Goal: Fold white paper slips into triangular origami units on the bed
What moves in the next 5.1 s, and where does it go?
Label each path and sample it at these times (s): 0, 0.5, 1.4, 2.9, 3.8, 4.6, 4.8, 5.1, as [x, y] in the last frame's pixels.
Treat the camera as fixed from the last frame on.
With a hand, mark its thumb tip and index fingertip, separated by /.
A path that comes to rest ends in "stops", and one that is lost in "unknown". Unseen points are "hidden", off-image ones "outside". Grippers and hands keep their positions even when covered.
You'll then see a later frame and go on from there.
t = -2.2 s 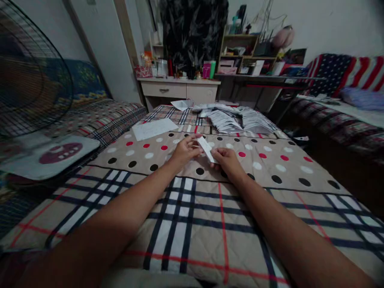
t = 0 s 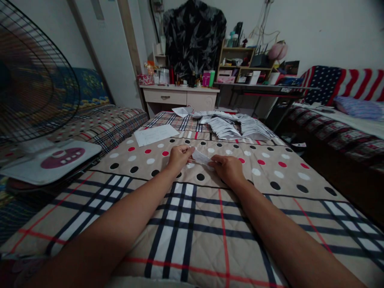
small folded white paper triangle: [201, 158] [206, 158] [231, 141] hidden hidden hidden hidden hidden
white printed paper sheet: [155, 134] [155, 134] [155, 134] [158, 130] [202, 142] [211, 141] [209, 143] [210, 140]
left hand: [198, 146]/[195, 153] [202, 155]/[201, 148] [202, 161]/[206, 153] [167, 140]/[162, 133] [193, 143]/[190, 141] [202, 151]/[198, 147] [200, 148]/[198, 150] [201, 147]/[198, 149]
right hand: [212, 162]/[213, 163] [212, 158]/[214, 155] [238, 138]/[236, 139] [223, 144]/[225, 138] [221, 148]/[223, 136] [222, 149]/[219, 152] [220, 150]/[218, 149] [225, 144]/[222, 145]

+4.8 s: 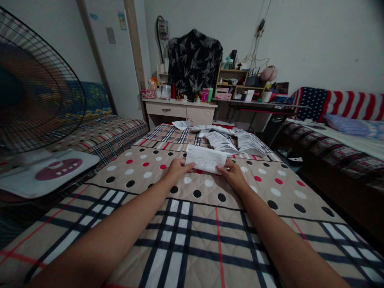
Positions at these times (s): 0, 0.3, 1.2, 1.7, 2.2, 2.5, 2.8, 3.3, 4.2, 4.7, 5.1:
white printed paper sheet: [206, 159] [208, 156] [211, 167] [208, 168] [208, 168] [208, 167] [208, 168] [207, 168] [204, 174] [204, 176] [209, 177]
left hand: [197, 164]/[195, 164] [198, 163]/[195, 164] [199, 164]/[197, 166] [195, 160]/[192, 161] [193, 158]/[192, 160] [193, 159]/[191, 160] [194, 160]/[190, 160] [191, 157]/[190, 160] [190, 165]/[188, 162] [190, 167]/[194, 169] [208, 176]/[208, 168]
right hand: [217, 166]/[215, 165] [222, 160]/[219, 161] [223, 161]/[226, 165] [222, 162]/[224, 165] [223, 162]/[228, 165] [223, 160]/[229, 164] [224, 160]/[229, 163] [224, 161]/[228, 164] [219, 168]/[223, 170] [220, 170]/[220, 171] [219, 170]/[219, 171]

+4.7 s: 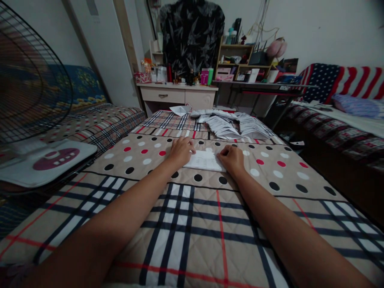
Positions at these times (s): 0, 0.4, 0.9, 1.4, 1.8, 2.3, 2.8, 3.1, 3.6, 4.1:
white printed paper sheet: [205, 160] [212, 160] [208, 161] [213, 160] [206, 160] [205, 161] [201, 159] [196, 146] [202, 149] [201, 147]
left hand: [190, 152]/[195, 154] [209, 160]/[209, 153] [200, 157]/[199, 148] [201, 162]/[202, 148] [201, 157]/[201, 148] [202, 156]/[202, 147] [195, 153]/[192, 149] [186, 145]/[185, 139] [194, 154]/[195, 141] [196, 153]/[193, 156]
right hand: [221, 155]/[221, 155] [220, 155]/[221, 155] [217, 143]/[218, 140] [189, 151]/[199, 144] [216, 163]/[217, 153] [217, 163]/[217, 152] [220, 159]/[225, 145] [207, 159]/[202, 147] [213, 156]/[207, 152] [209, 152]/[208, 155]

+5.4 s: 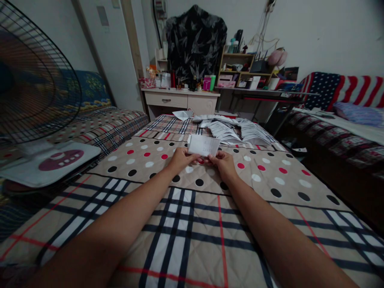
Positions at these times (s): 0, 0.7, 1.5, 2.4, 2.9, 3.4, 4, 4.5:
white printed paper sheet: [203, 146] [202, 147] [201, 147] [201, 157] [202, 157] [202, 156] [202, 157] [203, 160]
left hand: [204, 156]/[200, 157] [200, 154]/[197, 152] [199, 149]/[196, 153] [195, 149]/[195, 150] [194, 148]/[193, 148] [195, 148]/[192, 148] [195, 148]/[193, 149] [196, 151]/[191, 151]
right hand: [207, 154]/[209, 156] [209, 152]/[213, 159] [207, 155]/[213, 157] [211, 152]/[211, 155] [214, 151]/[215, 151] [214, 151]/[217, 152] stops

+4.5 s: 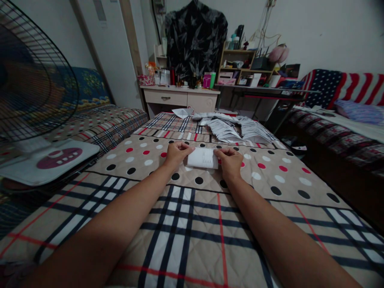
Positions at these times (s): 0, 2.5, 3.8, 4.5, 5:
white printed paper sheet: [203, 158] hidden [202, 162] [202, 162] [208, 166]
left hand: [196, 149]/[190, 149] [197, 158]/[200, 156] [195, 164]/[192, 154] [200, 157]/[197, 162] [203, 168]/[197, 171]
right hand: [216, 150]/[218, 152] [191, 157]/[199, 149] [209, 165]/[217, 155] [211, 152]/[210, 158] [216, 148]/[218, 159]

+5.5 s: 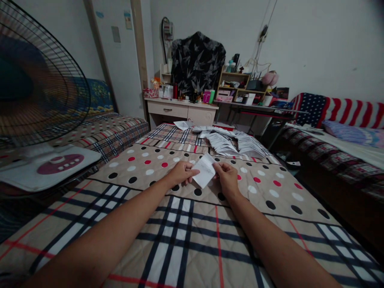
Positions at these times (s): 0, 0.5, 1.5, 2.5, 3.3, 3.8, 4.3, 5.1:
white printed paper sheet: [203, 170] [199, 167] [204, 184] [204, 172] [203, 177] [193, 159] [197, 160] [203, 167]
left hand: [201, 172]/[195, 175] [202, 170]/[199, 167] [200, 166]/[195, 178] [195, 163]/[198, 166] [196, 172]/[202, 164] [188, 159]/[185, 157] [193, 161]/[190, 158] [192, 170]/[194, 172]
right hand: [213, 162]/[214, 167] [202, 171]/[201, 173] [206, 166]/[208, 175] [209, 167]/[207, 165] [208, 168]/[205, 168] [213, 166]/[212, 161] [213, 172]/[205, 172] [219, 172]/[212, 169]

